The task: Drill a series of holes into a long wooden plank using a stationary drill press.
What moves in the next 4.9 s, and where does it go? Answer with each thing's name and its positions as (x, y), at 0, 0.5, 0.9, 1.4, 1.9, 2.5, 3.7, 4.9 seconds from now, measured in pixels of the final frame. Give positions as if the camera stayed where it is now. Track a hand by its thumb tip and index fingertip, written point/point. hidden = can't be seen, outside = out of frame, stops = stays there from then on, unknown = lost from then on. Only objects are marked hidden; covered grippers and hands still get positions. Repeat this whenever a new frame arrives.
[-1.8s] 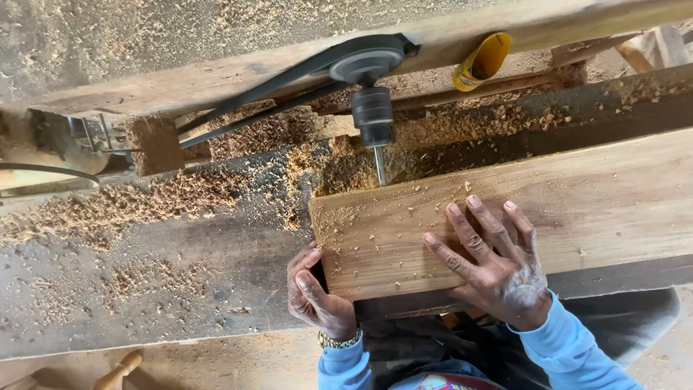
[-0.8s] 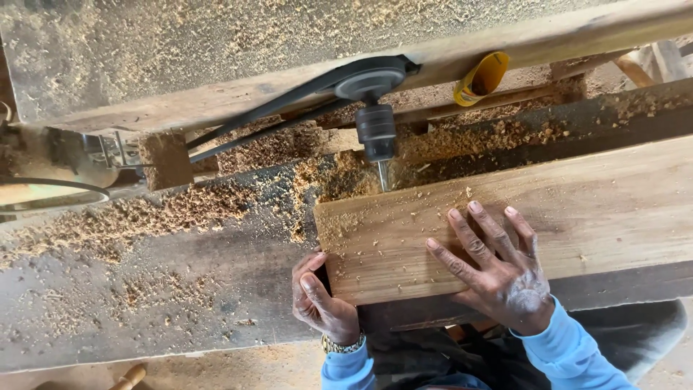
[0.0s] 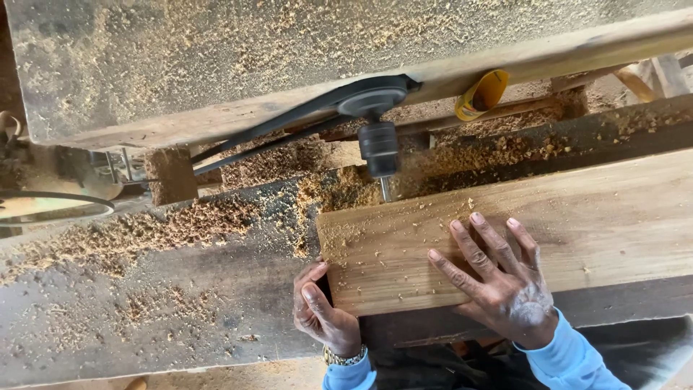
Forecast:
long wooden plank: (512, 237) (518, 237) (521, 240) (522, 243) (527, 249) (542, 242) (542, 263) (509, 254)
left hand: (303, 287)/(324, 266) (305, 282)/(324, 263) (307, 279)/(325, 261) (314, 274)/(333, 259) (323, 265)/(339, 254) (360, 234)/(342, 207) (325, 312)/(320, 281) (290, 314)/(309, 291)
right hand: (452, 308)/(430, 256) (455, 306)/(431, 254) (457, 309)/(435, 255) (462, 309)/(436, 252) (457, 310)/(444, 252) (457, 296)/(442, 249) (458, 312)/(437, 271) (447, 318)/(426, 268)

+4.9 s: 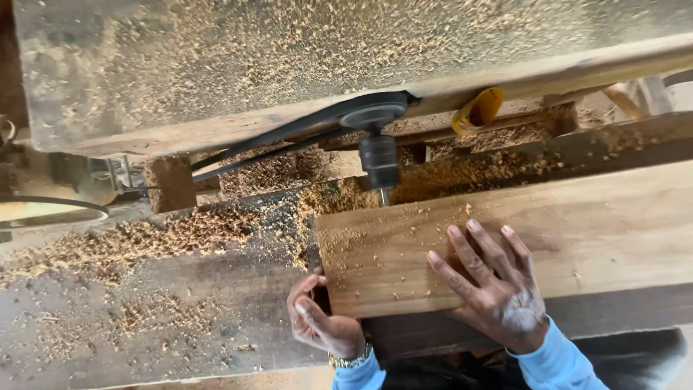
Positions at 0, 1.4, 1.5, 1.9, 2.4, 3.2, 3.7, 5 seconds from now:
long wooden plank: (512, 245) (497, 233) (498, 233) (496, 232) (493, 230) (495, 229) (548, 242) (533, 254)
left hand: (297, 303)/(315, 282) (296, 282)/(312, 268) (295, 281)/(313, 268) (295, 277)/(315, 262) (297, 277)/(313, 261) (291, 273)/(308, 257) (317, 246)/(326, 237) (350, 225)/(347, 208)
right hand: (451, 310)/(430, 259) (440, 304)/(426, 248) (438, 304)/(427, 248) (439, 304)/(427, 248) (434, 305)/(427, 245) (436, 297)/(425, 240) (456, 282)/(433, 243) (455, 278)/(432, 250)

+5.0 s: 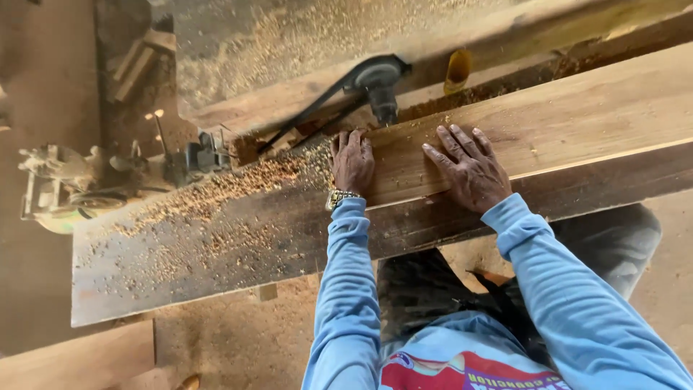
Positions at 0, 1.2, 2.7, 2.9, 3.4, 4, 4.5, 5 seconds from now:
long wooden plank: (509, 135) (466, 160) (448, 184) (449, 186) (444, 175) (445, 165) (450, 156) (445, 146)
left hand: (365, 140)/(363, 131) (363, 181)/(353, 166) (353, 199)/(347, 197) (353, 201)/(347, 201) (354, 192)/(348, 191) (353, 184)/(349, 184) (348, 174)/(345, 171) (345, 163)/(342, 159)
right hand: (449, 166)/(428, 144) (446, 227)/(431, 183) (441, 237)/(438, 211) (442, 240)/(443, 215) (433, 221)/(437, 202) (426, 211)/(432, 186) (425, 213)/(425, 180) (420, 207)/(418, 170)

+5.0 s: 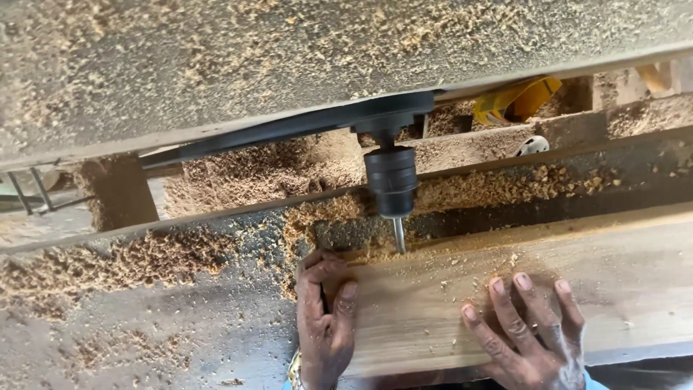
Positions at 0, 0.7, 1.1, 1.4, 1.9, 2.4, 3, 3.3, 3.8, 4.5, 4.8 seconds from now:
long wooden plank: (525, 295) (518, 288) (517, 287) (526, 285) (542, 292) (539, 310) (518, 311) (513, 304) (508, 296) (517, 292) (528, 290)
left hand: (349, 284)/(342, 266) (338, 345)/(318, 311) (328, 343)/(325, 311) (346, 310)/(328, 282) (367, 257)/(353, 231) (371, 293)/(346, 269) (367, 318)/(345, 296) (364, 313)/(345, 294) (363, 293)/(353, 278) (360, 269)/(360, 253) (364, 260)/(367, 241)
right hand: (460, 355)/(467, 310) (464, 356)/(462, 301) (470, 341)/(461, 299) (479, 330)/(465, 297) (490, 333)/(472, 288) (488, 348)/(468, 308) (459, 376)/(466, 327) (461, 383)/(466, 323) (458, 371)/(469, 308) (468, 343)/(471, 300) (473, 346)/(472, 298)

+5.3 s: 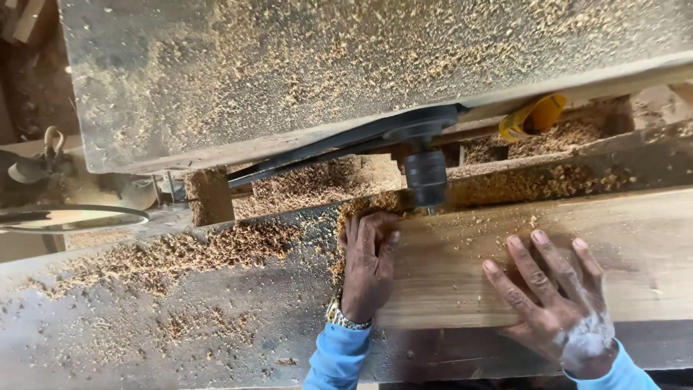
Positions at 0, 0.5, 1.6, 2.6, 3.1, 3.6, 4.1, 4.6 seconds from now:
long wooden plank: (547, 262) (550, 261) (569, 269) (533, 307) (540, 265) (533, 269) (527, 268) (581, 274)
left hand: (395, 234)/(393, 220) (395, 231)/(393, 218) (384, 327)/(383, 291) outside (246, 351)/(240, 333) outside/(453, 385) outside/(266, 379) (323, 304)/(312, 283)
right hand: (482, 325)/(487, 269) (490, 329)/(487, 268) (486, 317)/(495, 258) (504, 373)/(503, 293) (488, 320)/(492, 260) (472, 325)/(485, 258) (474, 322)/(485, 257) (494, 324)/(500, 267)

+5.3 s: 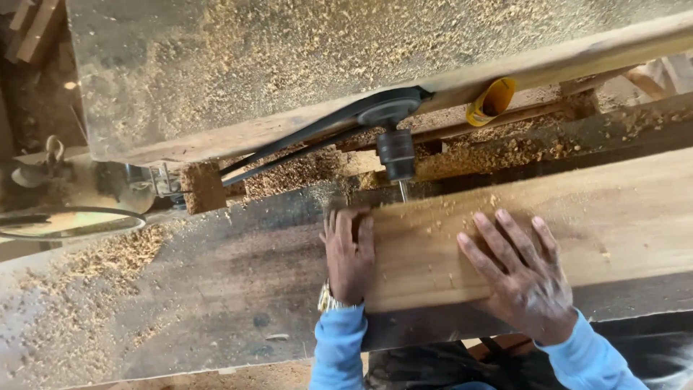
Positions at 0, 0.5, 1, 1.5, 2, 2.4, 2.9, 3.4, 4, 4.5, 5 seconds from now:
long wooden plank: (526, 236) (508, 239) (497, 249) (491, 247) (486, 250) (480, 243) (504, 244) (524, 245) (519, 242) (527, 221) (517, 213)
left hand: (367, 218)/(365, 211) (371, 244)/(360, 235) (365, 266)/(354, 256) (361, 268)/(352, 262) (358, 261)/(348, 254) (350, 317)/(329, 285) (347, 312)/(350, 283) (339, 304)/(350, 285) (336, 295)/(349, 280) (342, 257)/(346, 246) (372, 202)/(363, 187)
right hand: (482, 277)/(460, 237) (452, 305)/(454, 250) (457, 306)/(450, 284) (448, 317)/(440, 282) (451, 308)/(440, 290) (454, 289)/(434, 271) (467, 312)/(440, 262) (466, 305)/(441, 264) (461, 314)/(438, 260) (479, 273)/(445, 233) (473, 263)/(443, 220)

